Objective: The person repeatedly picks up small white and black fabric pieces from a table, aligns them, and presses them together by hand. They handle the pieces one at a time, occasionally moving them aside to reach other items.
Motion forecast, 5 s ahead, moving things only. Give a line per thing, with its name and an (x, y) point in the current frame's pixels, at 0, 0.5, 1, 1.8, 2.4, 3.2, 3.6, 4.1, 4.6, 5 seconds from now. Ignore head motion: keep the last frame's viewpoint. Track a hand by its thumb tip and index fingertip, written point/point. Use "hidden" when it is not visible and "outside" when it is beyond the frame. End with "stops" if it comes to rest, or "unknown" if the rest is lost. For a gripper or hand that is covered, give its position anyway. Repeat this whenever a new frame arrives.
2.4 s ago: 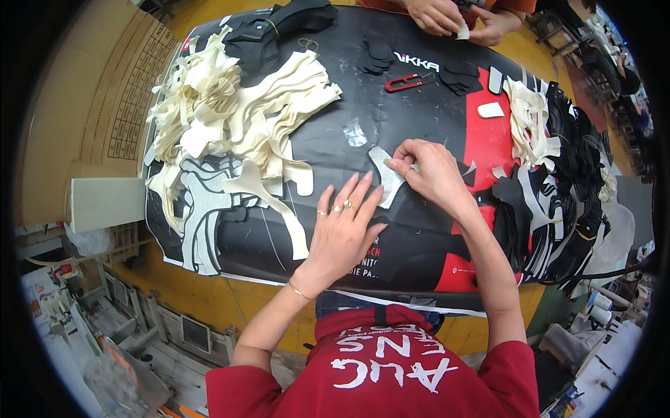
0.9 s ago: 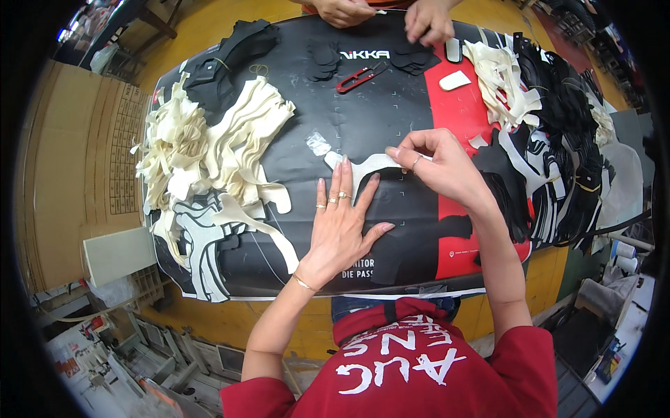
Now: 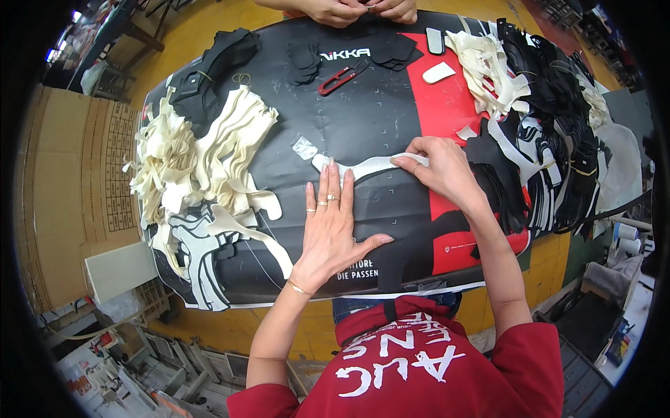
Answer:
white Y-shaped fabric piece: (359, 170) (362, 168) (344, 176) (339, 179) (339, 179) (339, 164) (291, 152) (313, 210) (397, 198) (426, 229)
black Y-shaped fabric piece: (364, 179) (364, 179) (343, 181) (344, 188) (335, 179) stops
left hand: (390, 239)/(346, 170) (387, 228)/(351, 167) (398, 223)/(368, 165) (384, 221)/(357, 177) (390, 223)/(369, 180) (403, 199)/(368, 160) (408, 209)/(363, 169) (393, 203)/(383, 174) (366, 229)/(359, 186) (431, 256)/(408, 195)
right hand: (395, 160)/(410, 157) (394, 161)/(414, 155) (395, 168)/(409, 162) (392, 164)/(403, 162) (395, 167)/(388, 174) (369, 136)/(361, 147) (279, 77)/(279, 89) (389, 179)/(365, 175) (484, 217)/(478, 215) (494, 234)/(488, 231)

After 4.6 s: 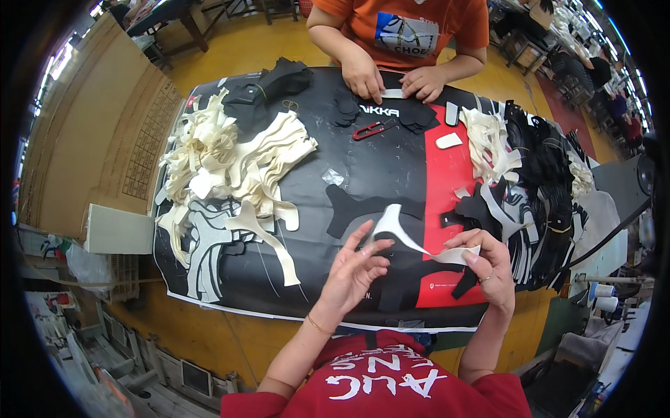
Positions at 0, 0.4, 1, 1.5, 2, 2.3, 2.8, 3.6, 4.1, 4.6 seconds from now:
white Y-shaped fabric piece: (400, 231) (420, 257) (418, 266) (362, 216) (351, 216) (351, 217) (349, 216) (352, 213) stops
left hand: (369, 253)/(368, 219) (419, 285)/(409, 229) (402, 271)/(406, 227) (335, 254)/(325, 233) (338, 262)/(333, 241) (338, 262)/(333, 241) (338, 262)/(339, 238) (339, 263)/(340, 238) (340, 261)/(339, 235) (370, 241)/(344, 192)
right hand: (468, 253)/(463, 254) (475, 264)/(470, 264) (436, 278)/(469, 215) (366, 218)/(361, 212) (358, 213)/(353, 206) (357, 213)/(353, 206) (352, 211)/(351, 205) (348, 197)/(357, 195) (346, 199)/(354, 196) (363, 200)/(379, 192)

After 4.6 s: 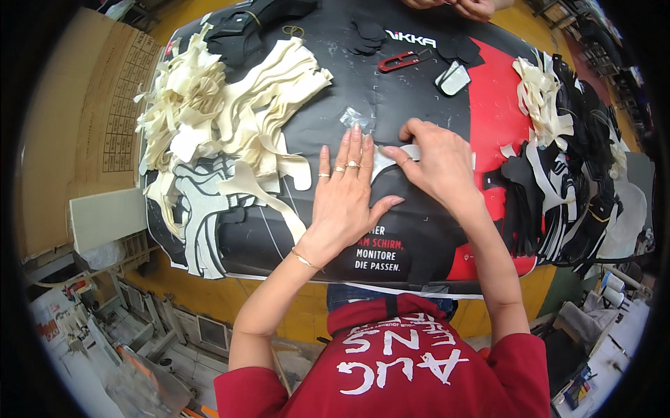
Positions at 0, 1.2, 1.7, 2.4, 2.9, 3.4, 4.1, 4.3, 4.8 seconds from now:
white Y-shaped fabric piece: (381, 159) (388, 153) (389, 155) (395, 153) (390, 173) (375, 177) (379, 176) stops
black Y-shaped fabric piece: (383, 168) (387, 160) (388, 162) (394, 160) (388, 179) (371, 182) (375, 179) stops
left hand: (397, 199)/(367, 137) (399, 221)/(395, 160) (397, 239)/(396, 162) (394, 241)/(389, 151) (402, 258)/(382, 174) (417, 238)/(401, 166) (435, 227)/(422, 162) (436, 236)/(437, 171) (438, 242)/(443, 178)
right hand: (391, 148)/(410, 139) (409, 140)/(424, 151) (416, 151)/(437, 154) (419, 153)/(444, 153) (427, 169)/(443, 171) (427, 168)/(441, 169) (449, 169)/(458, 152) (449, 161)/(459, 147) (450, 160)/(462, 148)

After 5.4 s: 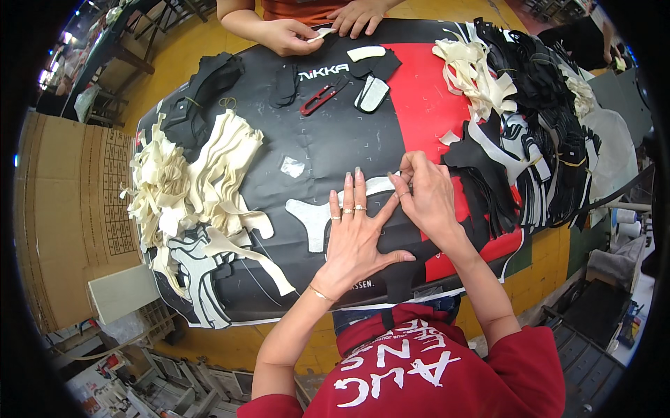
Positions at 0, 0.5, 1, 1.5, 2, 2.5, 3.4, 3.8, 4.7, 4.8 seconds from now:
white Y-shaped fabric piece: (334, 205) (332, 205) (341, 197) (334, 192) (348, 191) (175, 261) (188, 287) stops
black Y-shaped fabric piece: (334, 208) (332, 208) (344, 203) (340, 196) (353, 194) (178, 261) (191, 285) stops
black Y-shaped fabric piece: (417, 254) (417, 254) (417, 254) (417, 254) (408, 238) (408, 243) (393, 227) (372, 173) (366, 167) (366, 167)
white Y-shaped fabric piece: hidden hidden hidden hidden hidden hidden hidden hidden (209, 216) (225, 188)
cream Y-shaped fabric piece: hidden hidden hidden hidden hidden hidden hidden hidden (209, 216) (225, 188)
left hand: (412, 257)/(396, 190) (413, 258)/(374, 181) (362, 229)/(331, 185) (359, 213)/(325, 178) (349, 203)/(332, 192) (188, 275)/(167, 277) (381, 272)/(361, 253) (397, 324)/(383, 314) (437, 353)/(453, 300) (456, 302)/(456, 255)
right hand: (395, 177)/(404, 166) (396, 182)/(400, 165) (371, 218)/(381, 168) (383, 196)/(384, 160) (418, 226)/(421, 216) (406, 246)/(414, 224) (397, 235)/(402, 230) (375, 170)/(372, 135) (220, 240)/(229, 226) (239, 218)/(251, 206)

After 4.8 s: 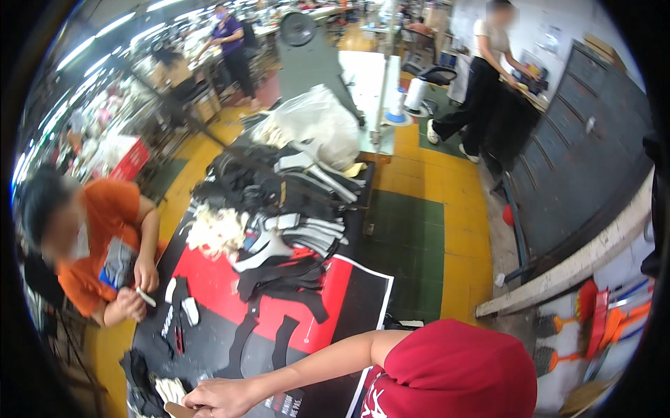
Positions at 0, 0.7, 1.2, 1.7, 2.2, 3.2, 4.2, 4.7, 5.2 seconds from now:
white Y-shaped fabric piece: (180, 411) (216, 375) (225, 370) (224, 372) (225, 375) (239, 398) outside (240, 399) (236, 365)
cream Y-shaped fabric piece: (180, 411) (214, 376) (223, 371) (222, 373) (223, 375) (256, 376) (169, 349) (187, 403) (187, 403)
left hand: (298, 361)/(273, 341) (274, 339)/(257, 330) (264, 343)/(250, 336) (257, 348)/(246, 341) (251, 357)/(241, 350) outside/(243, 409) outside outside (278, 390)/(260, 386)
right hand: outside/(202, 411) (236, 391)/(233, 381) (241, 388)/(242, 383) (243, 388)/(243, 384) (245, 390)/(243, 386) (264, 382)/(266, 380) (180, 365)/(177, 374) (239, 395)/(235, 389) (228, 363)/(234, 356)

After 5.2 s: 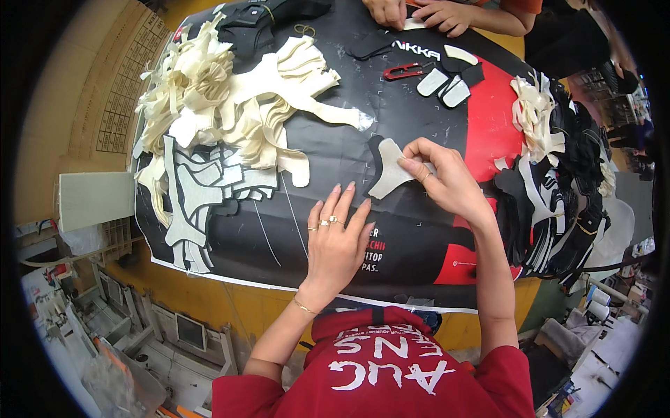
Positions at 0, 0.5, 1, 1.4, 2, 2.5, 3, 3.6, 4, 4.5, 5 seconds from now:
white Y-shaped fabric piece: (398, 170) (396, 171) (394, 171) (393, 170) (403, 173) (500, 177) (453, 186) (367, 167) (356, 164) (447, 237) (449, 246)
left hand: (366, 226)/(366, 202) (366, 229)/(368, 204) (365, 229)/(367, 202) (364, 229)/(367, 201) (365, 230)/(367, 200) (422, 240)/(424, 226) (428, 234)/(430, 222) (333, 214)/(329, 207) (322, 210)/(318, 201) (386, 269)/(397, 257) (407, 286)/(416, 277)
right hand: (402, 161)/(408, 163) (400, 159)/(406, 163) (399, 160)/(405, 161) (399, 159)/(404, 161) (409, 159)/(410, 162) (496, 166)/(485, 163) (458, 175)/(452, 168) (398, 180)/(416, 154) (360, 165)/(372, 152) (455, 229)/(441, 226) (453, 238)/(440, 227)

